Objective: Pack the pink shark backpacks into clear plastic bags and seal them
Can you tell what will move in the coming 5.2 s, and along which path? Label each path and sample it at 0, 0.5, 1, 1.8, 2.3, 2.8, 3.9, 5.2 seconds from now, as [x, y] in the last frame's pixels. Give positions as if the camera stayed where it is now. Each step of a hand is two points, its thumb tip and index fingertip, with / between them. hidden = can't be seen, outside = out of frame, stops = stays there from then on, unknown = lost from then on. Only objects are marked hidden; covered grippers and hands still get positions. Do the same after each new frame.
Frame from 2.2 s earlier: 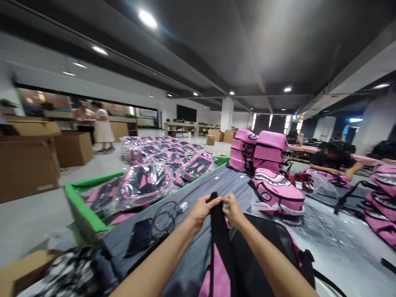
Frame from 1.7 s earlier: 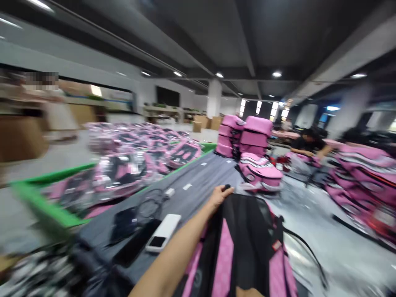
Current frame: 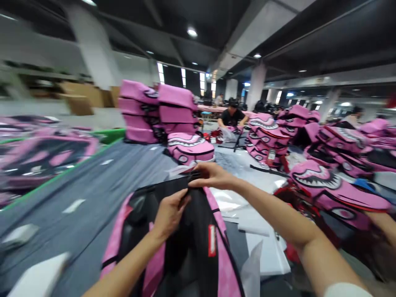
pink shark backpack with black back panel: [173, 252] [166, 236] [167, 222] [170, 236] [163, 247] [167, 254] [161, 241] [171, 244]
small translucent white wrapper: [252, 272] [252, 272] [252, 272] [252, 272] [252, 272] outside [249, 288] [249, 288]
right hand: [182, 188]/[189, 179] [178, 192]/[177, 177] [182, 194]/[181, 181] [177, 199]/[184, 192] [176, 216]/[171, 203] outside [171, 272]/[168, 273] [177, 222]/[177, 208]

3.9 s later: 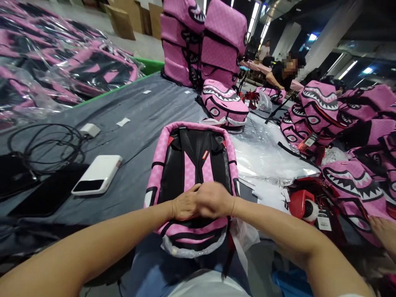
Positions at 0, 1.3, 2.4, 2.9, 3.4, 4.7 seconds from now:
pink shark backpack with black back panel: [195, 180] [199, 185] [199, 160] [198, 165] [211, 230] [211, 230]
large clear plastic bag: [263, 157] [263, 157] [263, 152] [250, 114] [216, 176] [240, 189]
left hand: [203, 209]/[202, 208] [188, 169]/[194, 160] [208, 177]/[212, 162] [211, 174]/[212, 161] [206, 209]/[204, 202] unknown
right hand: [196, 205]/[193, 204] [203, 169]/[204, 158] [233, 123]/[232, 125] [283, 48]/[281, 58] [214, 196]/[221, 202] [283, 212]/[278, 205]

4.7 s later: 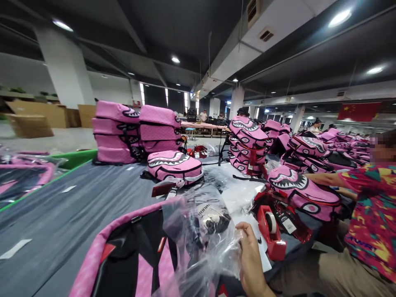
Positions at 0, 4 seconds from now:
large clear plastic bag: [198, 239] [117, 291]
right hand: [235, 235]/[233, 232] [218, 253]/[222, 257]

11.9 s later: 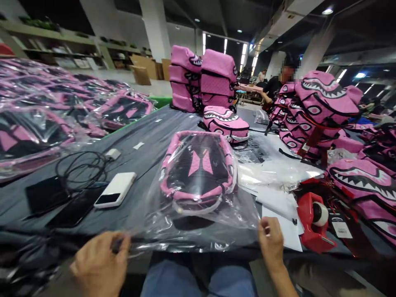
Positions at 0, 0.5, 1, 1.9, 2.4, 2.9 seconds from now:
large clear plastic bag: [197, 194] [192, 207] [198, 210] [197, 206] [193, 202] [196, 195]
right hand: [261, 225]/[261, 229] [267, 237]/[276, 248] [280, 251]/[277, 243] unknown

